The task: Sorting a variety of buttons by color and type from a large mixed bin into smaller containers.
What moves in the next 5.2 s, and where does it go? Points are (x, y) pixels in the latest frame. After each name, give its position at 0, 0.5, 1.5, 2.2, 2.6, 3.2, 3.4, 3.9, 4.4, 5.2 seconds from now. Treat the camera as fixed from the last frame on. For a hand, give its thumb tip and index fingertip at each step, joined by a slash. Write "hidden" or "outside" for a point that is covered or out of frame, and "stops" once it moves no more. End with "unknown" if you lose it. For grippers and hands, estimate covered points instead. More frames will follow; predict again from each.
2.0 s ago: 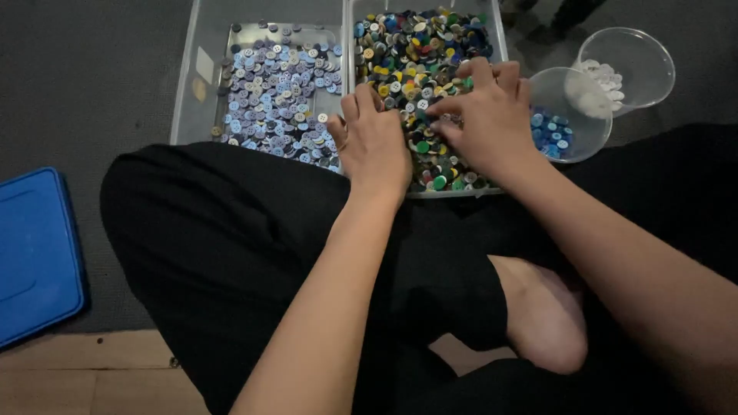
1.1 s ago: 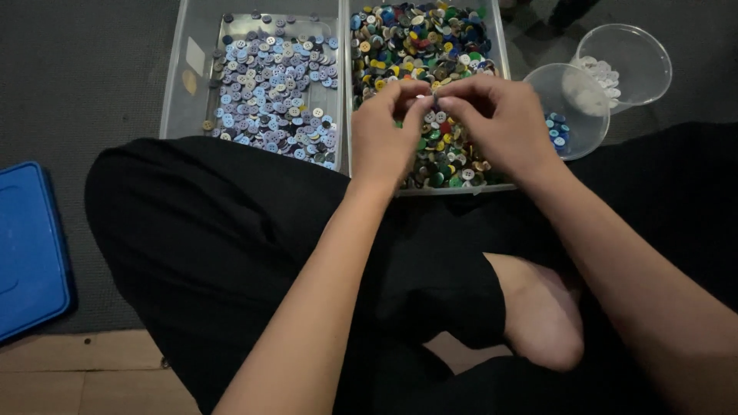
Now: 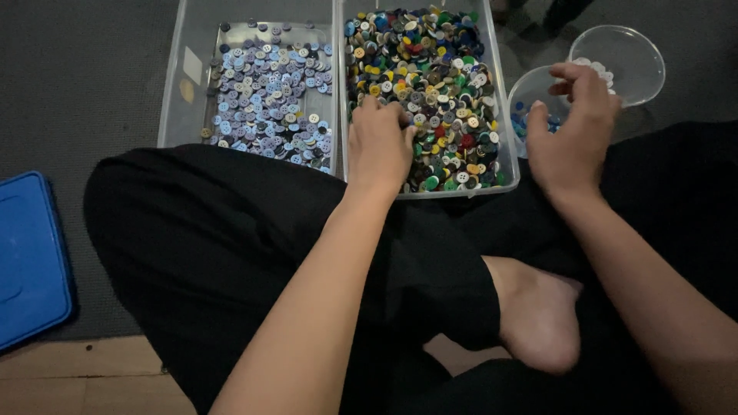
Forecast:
left hand: (408, 132)/(403, 126) (434, 112)/(437, 108) (410, 171)/(383, 143) (382, 117)/(373, 85) (381, 120)/(384, 83) (357, 105)/(358, 71) (361, 102)/(358, 70) (392, 125)/(399, 112) (343, 115)/(353, 95) (388, 169)/(389, 161)
right hand: (545, 109)/(552, 72) (464, 113)/(461, 102) (474, 151)/(478, 152) (482, 78)/(467, 76) (488, 110)/(482, 90) (480, 130)/(474, 108) (465, 130)/(458, 99) (449, 73)/(453, 70) (449, 80)/(454, 71) (557, 104)/(562, 74)

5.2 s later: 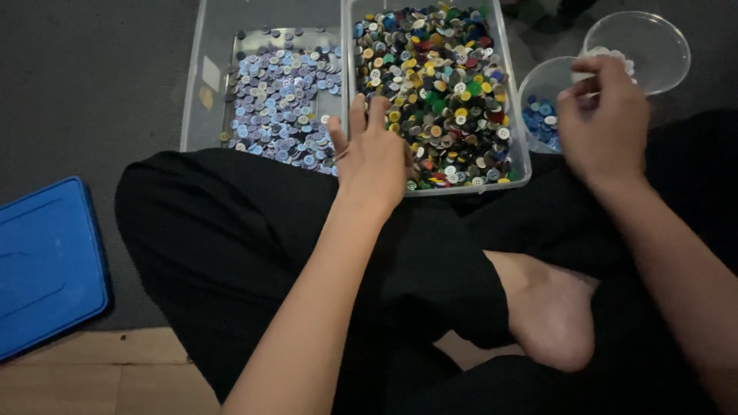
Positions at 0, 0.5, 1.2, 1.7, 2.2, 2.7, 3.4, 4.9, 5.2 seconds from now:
left hand: (399, 170)/(399, 162) (422, 130)/(414, 145) (412, 158)/(409, 154) (413, 163)/(413, 160) (427, 168)/(431, 165) (417, 161)/(418, 150) (463, 161)/(453, 171) (383, 130)/(383, 87) (378, 127)/(386, 88)
right hand: (571, 98)/(574, 67) (464, 133)/(455, 126) (448, 175)/(438, 165) (453, 154)/(446, 150) (524, 127)/(523, 111) (467, 181)/(470, 171) (568, 99)/(579, 102) (487, 94)/(474, 68) (481, 124)/(471, 108)

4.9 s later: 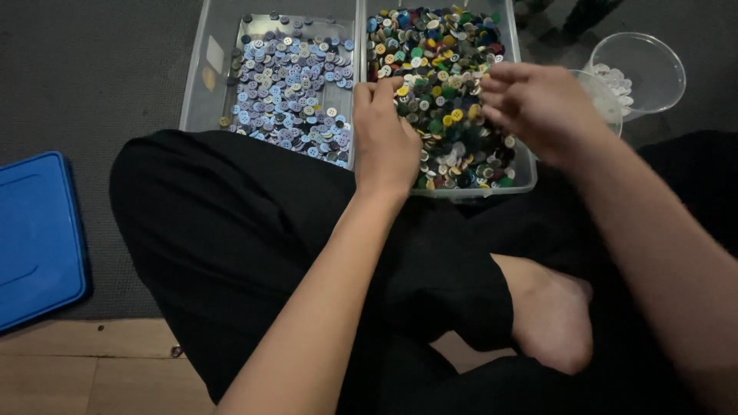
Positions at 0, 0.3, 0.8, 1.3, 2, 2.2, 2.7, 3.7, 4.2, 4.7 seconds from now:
left hand: (396, 126)/(400, 83) (393, 122)/(404, 84) (401, 123)/(420, 85) (402, 155)/(405, 121) (444, 148)/(438, 141) (389, 136)/(384, 131) (400, 141)/(398, 140) (442, 131)/(443, 130) (385, 146)/(390, 153) (378, 146)/(377, 140)
right hand: (503, 98)/(490, 71) (494, 128)/(485, 112) (469, 117)/(474, 118) (585, 102)/(606, 76) (543, 115)/(538, 91) (540, 119)/(535, 96) (534, 119)/(526, 100) (460, 125)/(458, 121) (600, 91)/(607, 65) (452, 158)/(445, 152)

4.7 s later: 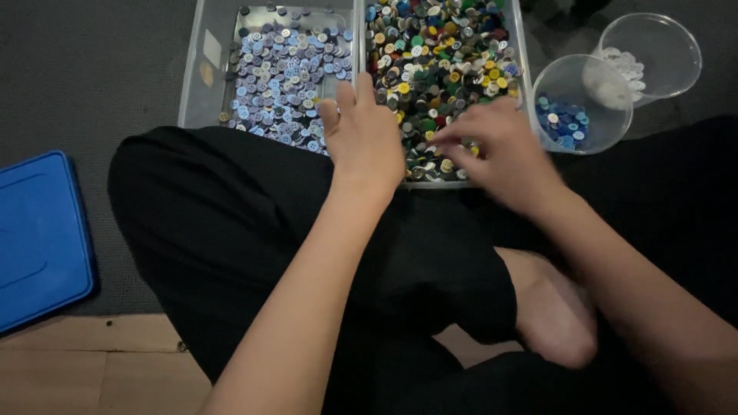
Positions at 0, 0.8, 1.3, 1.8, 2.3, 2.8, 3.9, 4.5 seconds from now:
left hand: (375, 138)/(375, 132) (393, 121)/(388, 114) (427, 95)/(434, 100) (444, 110)/(443, 102) (445, 74)/(441, 74) (459, 51)/(449, 56) (373, 22)/(364, 17) (387, 27)/(379, 34)
right hand: (450, 149)/(442, 143) (425, 154)/(430, 160) (469, 96)/(466, 113) (455, 106)/(450, 110) (596, 66)/(617, 79) (562, 66)/(562, 63) (463, 8)/outside (419, 23)/(419, 17)

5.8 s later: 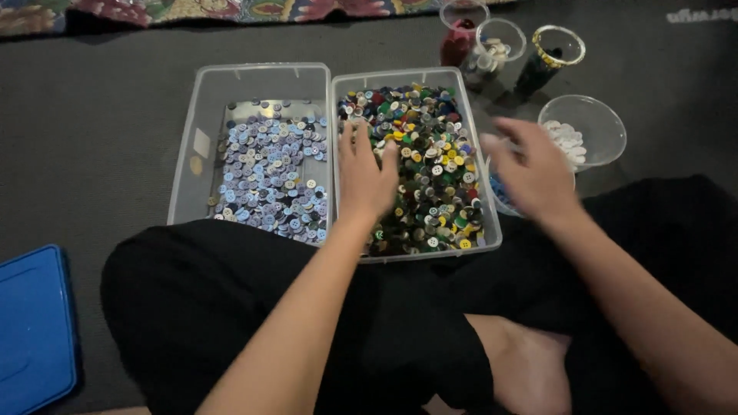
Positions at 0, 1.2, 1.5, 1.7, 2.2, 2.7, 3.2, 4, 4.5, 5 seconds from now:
left hand: (390, 144)/(361, 122) (386, 191)/(394, 182) (369, 192)/(381, 175) (366, 185)/(371, 183) (386, 163)/(375, 160) (378, 165)/(373, 171) (388, 169)/(383, 169) (414, 181)/(407, 185) (410, 185)/(409, 187) (369, 156)/(366, 148)
right hand: (492, 141)/(497, 124) (436, 186)/(422, 176) (458, 187)/(439, 170) (468, 187)/(450, 171) (459, 199)/(454, 168) (457, 196)/(453, 171) (453, 192)/(442, 175) (433, 191)/(429, 173) (444, 177)/(440, 187) (537, 161)/(564, 125)

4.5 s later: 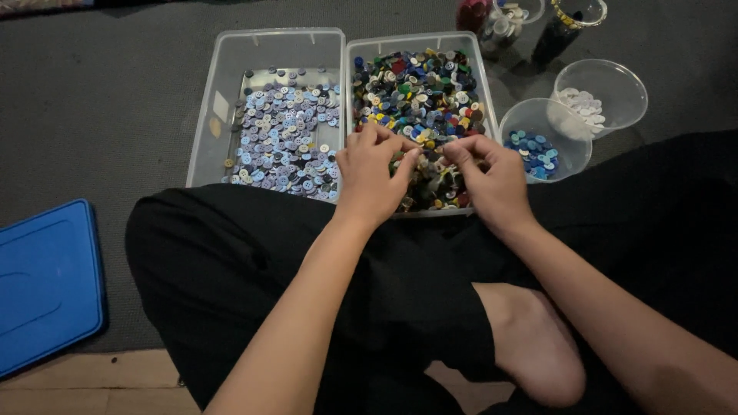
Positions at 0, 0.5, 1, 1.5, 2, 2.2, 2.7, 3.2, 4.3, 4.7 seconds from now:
dark blue button: hidden hidden hidden hidden hidden hidden hidden (421, 123) (448, 145) (445, 153)
left hand: (414, 151)/(413, 154) (374, 124)/(371, 116) (394, 109)/(394, 111) (452, 148)/(442, 132) (382, 134)/(376, 126) (399, 126)/(400, 114) (424, 132)/(425, 118) (433, 130)/(432, 129) (446, 155)/(442, 147) (444, 164)/(439, 155)
right hand: (449, 142)/(444, 154) (548, 125)/(578, 85) (503, 140)/(514, 99) (464, 144)/(465, 146) (518, 132)/(535, 93) (511, 139)/(527, 96) (512, 139)/(523, 100) (474, 139)/(467, 125) (457, 156)/(450, 149) (456, 156)/(448, 153)

